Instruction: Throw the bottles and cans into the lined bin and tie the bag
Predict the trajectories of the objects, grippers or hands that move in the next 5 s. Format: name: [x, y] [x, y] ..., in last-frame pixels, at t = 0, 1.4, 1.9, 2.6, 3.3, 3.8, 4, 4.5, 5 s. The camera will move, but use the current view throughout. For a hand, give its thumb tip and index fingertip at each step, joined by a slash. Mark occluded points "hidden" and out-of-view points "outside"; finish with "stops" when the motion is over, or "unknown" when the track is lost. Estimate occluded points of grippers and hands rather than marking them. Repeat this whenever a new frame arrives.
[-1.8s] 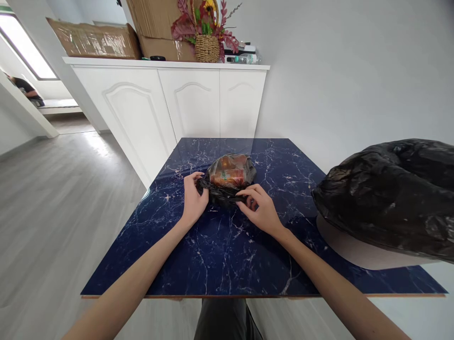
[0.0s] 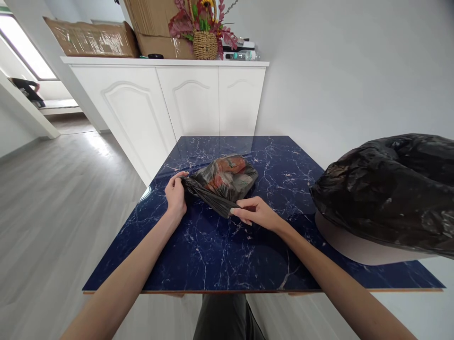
loose black plastic bag: [221, 184] [218, 192] [211, 193] [210, 197] [217, 196] [218, 193] stops
orange soda can: hidden [206, 214] [206, 214] [206, 214] [206, 217] [174, 190] [116, 182] [146, 198] [151, 198]
left hand: [182, 177]/[186, 173] [175, 173]/[177, 172] [162, 165]/[161, 170] [199, 231]/[201, 233] [187, 220]/[199, 198] [173, 197]/[162, 176] [123, 178]/[113, 175] [159, 186]/[141, 178] [169, 179]/[149, 161]
right hand: [232, 212]/[247, 223] [253, 199]/[249, 206] [235, 230]/[233, 231] [226, 228]/[232, 224] [241, 200]/[248, 203] [254, 185]/[260, 193] [263, 180]/[272, 192] stops

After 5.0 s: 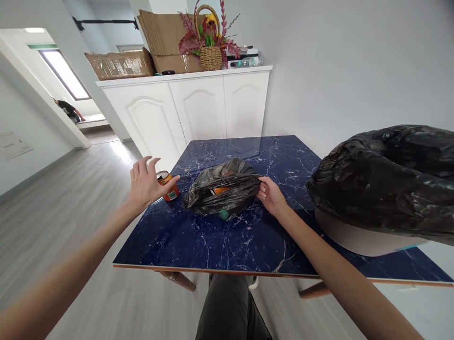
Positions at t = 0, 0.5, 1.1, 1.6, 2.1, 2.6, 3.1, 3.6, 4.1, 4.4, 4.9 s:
loose black plastic bag: [223, 188] [223, 191] [218, 192] [213, 194] [216, 192] [216, 199] [216, 202] [216, 208] [217, 206] [213, 206] [212, 211]
left hand: [178, 176]/[162, 161] [192, 195]/[189, 198] [189, 204]/[184, 190] [161, 196]/[148, 188] [182, 198]/[177, 205] [171, 216]/[165, 226] [170, 224]/[163, 218] [192, 221]/[198, 218] [179, 217]/[185, 217] [170, 214]/[171, 211] [171, 227]/[182, 216]
right hand: [257, 177]/[266, 186] [254, 199]/[258, 194] [254, 203]/[259, 198] [257, 202]/[261, 199] [245, 187]/[258, 193] [244, 187]/[255, 195] [253, 180]/[260, 192] [228, 207]/[221, 198] [241, 192]/[237, 195] [242, 192]/[241, 196] [243, 191]/[241, 186]

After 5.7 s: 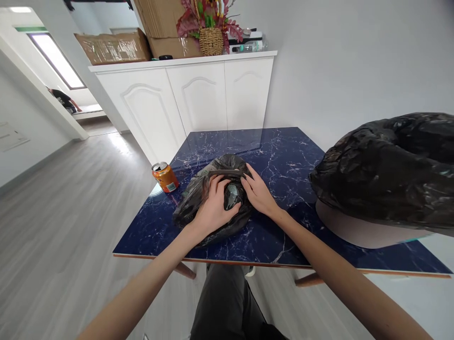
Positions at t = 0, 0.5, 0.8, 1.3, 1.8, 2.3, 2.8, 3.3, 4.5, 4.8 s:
loose black plastic bag: [215, 194] [228, 186] [224, 187] [222, 189] [221, 191] [221, 191] [219, 191] [219, 191] [224, 185] [222, 184]
clear plastic bottle with teal cap: [232, 195] [236, 192] [230, 192] [203, 201] [134, 190] [137, 185] [146, 179] [146, 175] stops
left hand: [238, 203]/[233, 183] [235, 202]/[245, 177] [228, 203]/[233, 180] [193, 215]/[194, 195] [95, 179]/[99, 178] [128, 166]/[121, 162] [142, 155]/[135, 154] [145, 160]/[112, 143] [220, 183]/[213, 164] [225, 182]/[210, 159]
right hand: [242, 180]/[236, 170] [252, 171]/[252, 166] [261, 170]/[253, 172] [264, 170]/[262, 181] [262, 171]/[263, 182] [261, 172]/[257, 180] [261, 171]/[256, 179] [249, 176]/[255, 161] [242, 189]/[239, 168] [245, 186]/[247, 167]

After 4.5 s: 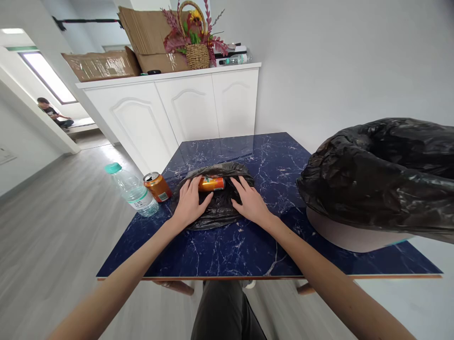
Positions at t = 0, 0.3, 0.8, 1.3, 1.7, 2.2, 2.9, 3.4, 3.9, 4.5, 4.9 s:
orange soda can: [211, 183] [211, 183] [211, 183] [212, 185] [218, 196] [219, 203] [159, 219] [122, 224] [126, 222] [173, 224] [145, 220]
left hand: [211, 195]/[204, 176] [216, 193]/[201, 170] [217, 193]/[193, 164] [212, 186]/[199, 171] [217, 206]/[204, 183] [217, 217]/[209, 198] [162, 220]/[140, 201] [132, 219]/[99, 204] [141, 219]/[104, 201] [172, 222]/[170, 206] [153, 225]/[144, 218]
right hand: [234, 199]/[230, 178] [237, 196]/[238, 176] [237, 195]/[237, 177] [238, 194]/[239, 176] [243, 187]/[242, 177] [242, 188]/[242, 180] [241, 189]/[241, 182] [241, 190]/[240, 184] [236, 194]/[232, 185] [227, 206]/[218, 194] [227, 206]/[219, 195]

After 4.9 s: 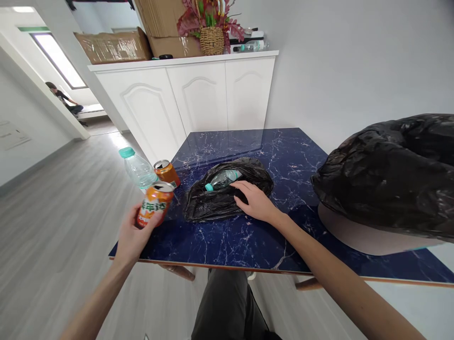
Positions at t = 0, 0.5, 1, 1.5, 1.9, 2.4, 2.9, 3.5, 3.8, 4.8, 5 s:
loose black plastic bag: [227, 190] [227, 190] [227, 190] [227, 190] [227, 190] [227, 190] [227, 190] [227, 190] [227, 190] [263, 235] [267, 238]
orange soda can: [155, 205] [128, 210] [137, 206] stops
clear plastic bottle with teal cap: [223, 179] [223, 179] [223, 179] [223, 179] [221, 186] [242, 165] [173, 179] [158, 186] [159, 182] stops
left hand: [163, 210]/[153, 203] [150, 211]/[132, 203] [156, 209]/[139, 200] [110, 211]/[116, 206] [109, 214]/[114, 212] [114, 217]/[113, 215] [117, 217]/[115, 216] [117, 218]/[115, 217] [116, 219]/[114, 217] [205, 219]/[199, 198] [214, 208]/[207, 184]
right hand: [236, 197]/[228, 185] [237, 197]/[229, 187] [236, 195]/[226, 185] [229, 188]/[220, 183] [218, 192]/[207, 192] [243, 146]/[248, 133] [164, 166]/[169, 152] [140, 172]/[143, 159] [186, 177]/[179, 156] [331, 273]/[336, 259] [343, 295]/[346, 269]

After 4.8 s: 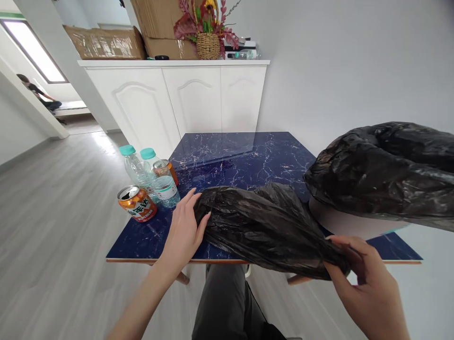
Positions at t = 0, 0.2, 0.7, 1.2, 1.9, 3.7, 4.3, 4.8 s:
loose black plastic bag: [264, 227] [268, 230] [270, 210] [247, 244] [251, 255] [233, 234] [250, 233] [242, 238]
left hand: [208, 214]/[203, 194] [216, 205]/[209, 182] [169, 177]/[166, 162] [177, 258]/[186, 247] [177, 262]/[217, 233] [204, 171]/[200, 169] [204, 183]/[200, 177] [224, 213]/[226, 195]
right hand: [326, 256]/[329, 242] [336, 275]/[337, 253] [398, 258]/[392, 210] [333, 269]/[306, 229] [332, 257]/[317, 236] [238, 287]/[212, 257] [309, 275]/[279, 254] [284, 280]/[264, 252]

